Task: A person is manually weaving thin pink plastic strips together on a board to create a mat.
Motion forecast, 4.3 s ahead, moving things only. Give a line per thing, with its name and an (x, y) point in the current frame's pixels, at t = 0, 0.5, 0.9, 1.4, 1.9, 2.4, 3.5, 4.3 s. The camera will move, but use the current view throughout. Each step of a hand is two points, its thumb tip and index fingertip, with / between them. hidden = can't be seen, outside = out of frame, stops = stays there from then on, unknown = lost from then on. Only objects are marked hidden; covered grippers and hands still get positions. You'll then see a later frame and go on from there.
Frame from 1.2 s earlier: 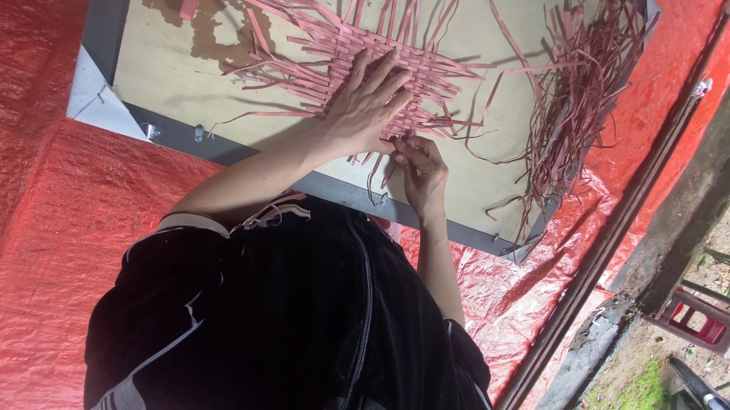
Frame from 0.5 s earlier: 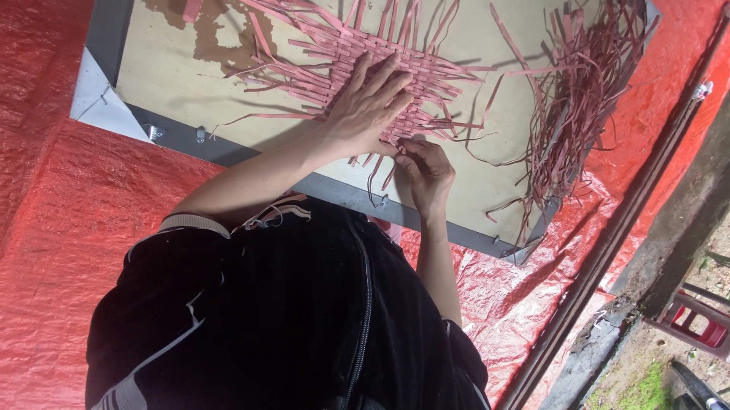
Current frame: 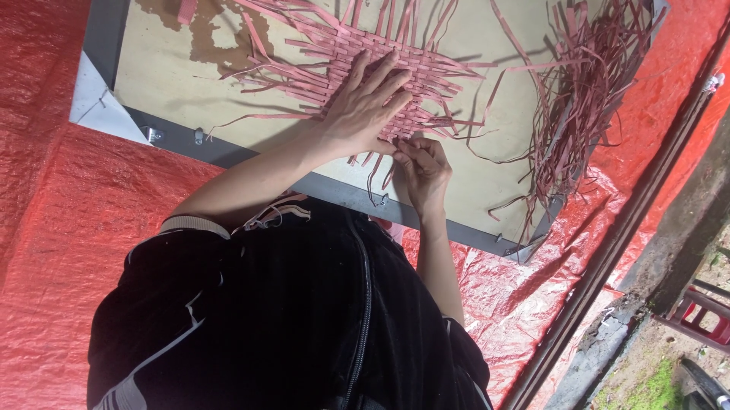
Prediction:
thin pink plastic strip: (398, 149) (400, 148) (402, 143) (409, 139) stops
left hand: (391, 145)/(412, 89) (393, 160)/(410, 92) (400, 160)/(410, 94) (400, 147)/(406, 96) (402, 153)/(407, 97) (403, 156)/(406, 118) (401, 139)/(400, 131) (389, 142)/(393, 140)
right hand: (396, 154)/(401, 144) (400, 136)/(407, 112) (414, 128)/(413, 126) (426, 109)/(425, 116) (416, 125)/(414, 112) (413, 137)/(409, 137) (421, 125)/(424, 130) (415, 125)/(419, 125)

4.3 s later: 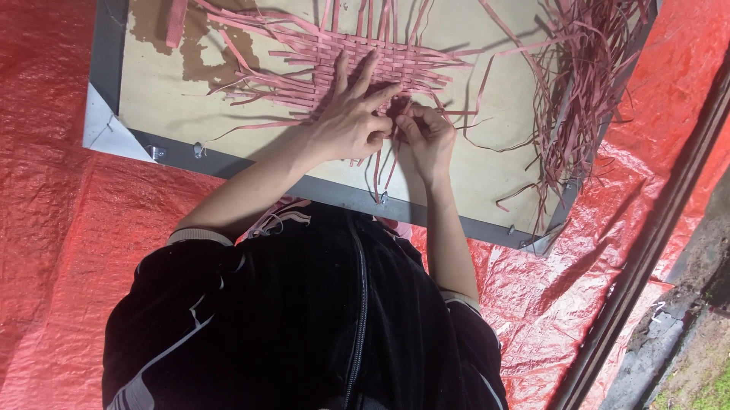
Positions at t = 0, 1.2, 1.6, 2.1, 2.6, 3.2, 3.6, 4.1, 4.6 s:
right hand: (401, 117)/(405, 117) (405, 145)/(399, 144) (399, 144)/(398, 131) (404, 135)/(398, 138) (400, 132)/(397, 132) (393, 134)/(395, 131) (392, 128)/(393, 126) (393, 141)/(395, 125) (393, 126)/(397, 123)

